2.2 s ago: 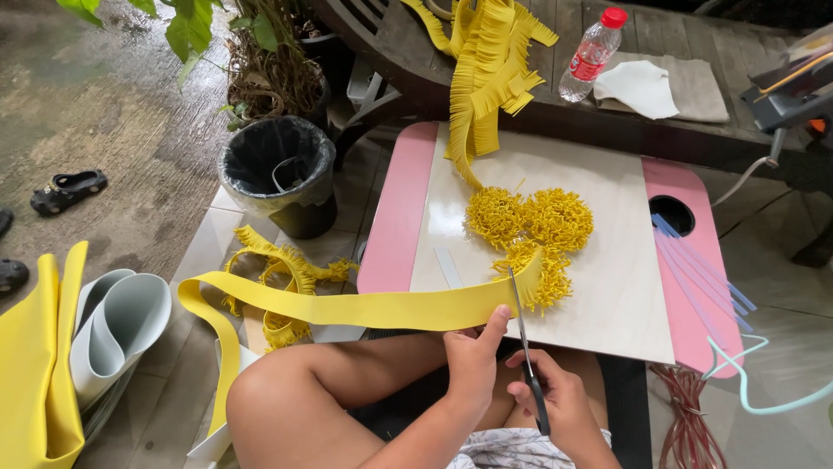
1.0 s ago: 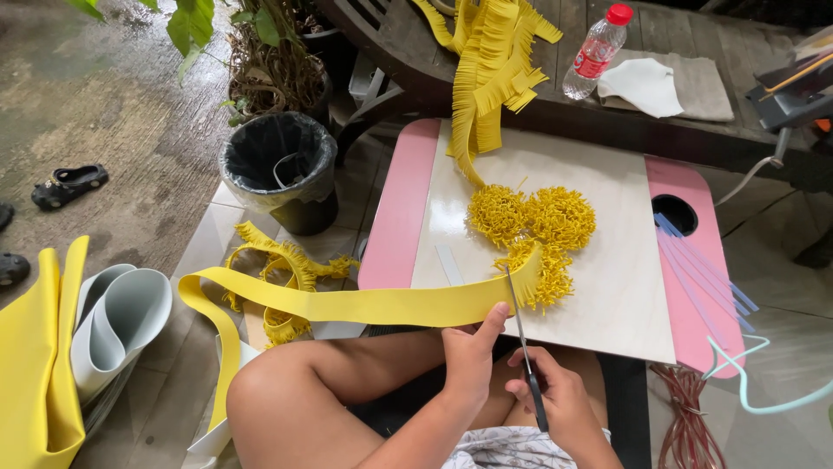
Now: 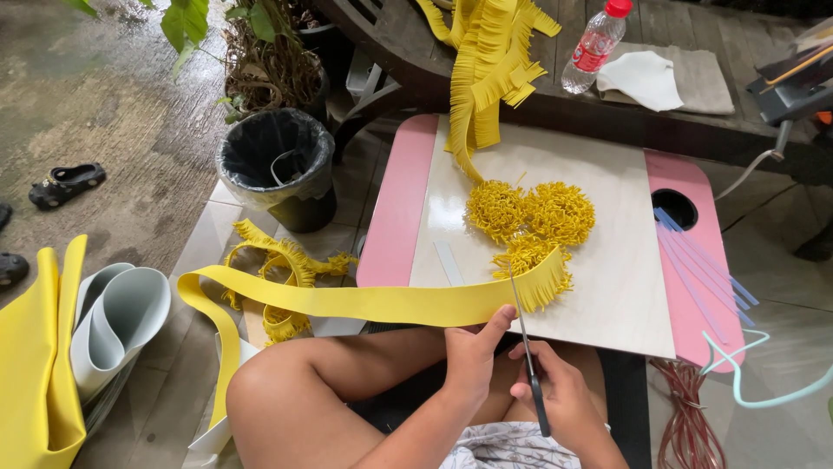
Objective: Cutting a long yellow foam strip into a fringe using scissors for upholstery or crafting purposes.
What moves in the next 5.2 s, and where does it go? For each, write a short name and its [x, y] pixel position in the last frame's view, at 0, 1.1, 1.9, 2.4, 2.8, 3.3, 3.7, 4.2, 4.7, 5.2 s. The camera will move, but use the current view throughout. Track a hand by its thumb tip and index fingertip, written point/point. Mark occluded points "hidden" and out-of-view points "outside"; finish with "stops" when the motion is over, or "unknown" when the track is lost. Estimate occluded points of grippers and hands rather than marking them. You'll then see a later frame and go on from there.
left hand: [507, 314]/[502, 301] [501, 313]/[498, 310] [515, 329]/[510, 329] [513, 329]/[513, 328] [492, 308]/[492, 305] stops
right hand: [506, 383]/[514, 361] [509, 377]/[511, 366] [523, 364]/[516, 345] [527, 371]/[514, 344] [518, 377]/[498, 351] [506, 373]/[503, 358] [503, 377]/[502, 356] [506, 379]/[499, 351] [499, 372]/[504, 357] [496, 374]/[505, 350]

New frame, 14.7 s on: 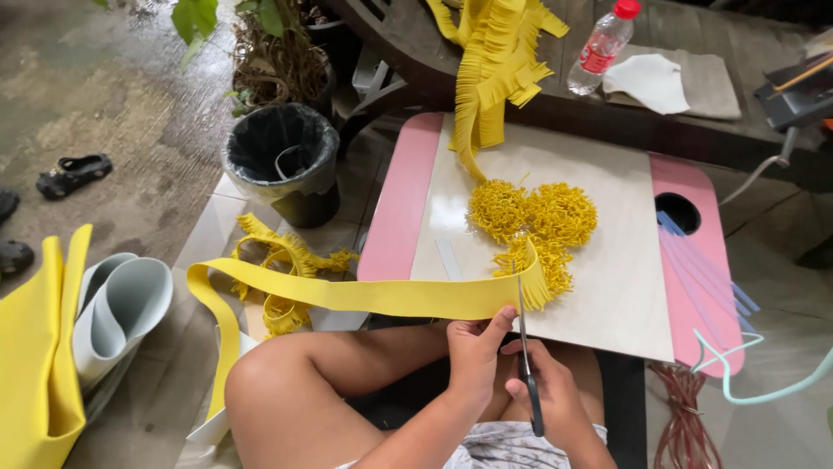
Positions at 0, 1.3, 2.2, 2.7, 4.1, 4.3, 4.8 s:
black-handled scissors: [526, 357] [539, 344] [539, 344] [530, 355] [525, 353] stops
left hand: [508, 312]/[511, 311] [516, 322]/[517, 321] [520, 321]/[518, 326] [508, 310]/[509, 310] stops
right hand: [505, 377]/[508, 353] [532, 371]/[518, 344] [533, 368]/[513, 351] [520, 381]/[503, 353] [509, 376]/[505, 356] [505, 373]/[506, 361] [501, 373]/[504, 354]

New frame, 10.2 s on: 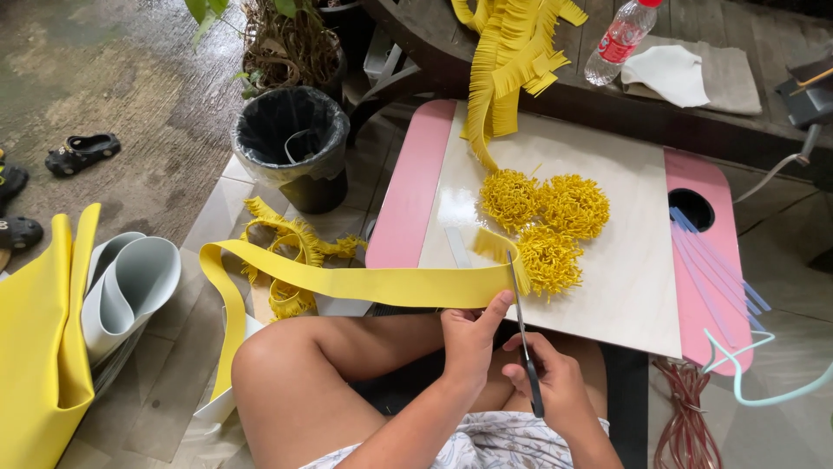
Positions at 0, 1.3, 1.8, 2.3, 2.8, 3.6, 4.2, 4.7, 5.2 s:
long yellow foam strip: [367, 285] [372, 285] [372, 286] [377, 286] [377, 286] [376, 286] [376, 285] [337, 259] [354, 247]
black-handled scissors: [523, 337] [523, 348] [522, 351] [524, 351] [526, 350] [527, 337] [526, 338] [498, 378] [496, 385]
left hand: [504, 297]/[502, 302] [502, 301]/[506, 305] [502, 301]/[504, 306] [504, 302]/[505, 311] [508, 303]/[505, 306] [517, 312]/[514, 310] [503, 312]/[504, 311] [392, 268]/[418, 245] [406, 277]/[424, 262]
right hand: [500, 367]/[508, 352] [504, 370]/[505, 345] [500, 372]/[507, 343] [502, 374]/[508, 344] [508, 375]/[509, 349] [506, 364]/[513, 350] [509, 366]/[507, 344] [500, 417]/[484, 397] [477, 421]/[478, 381]

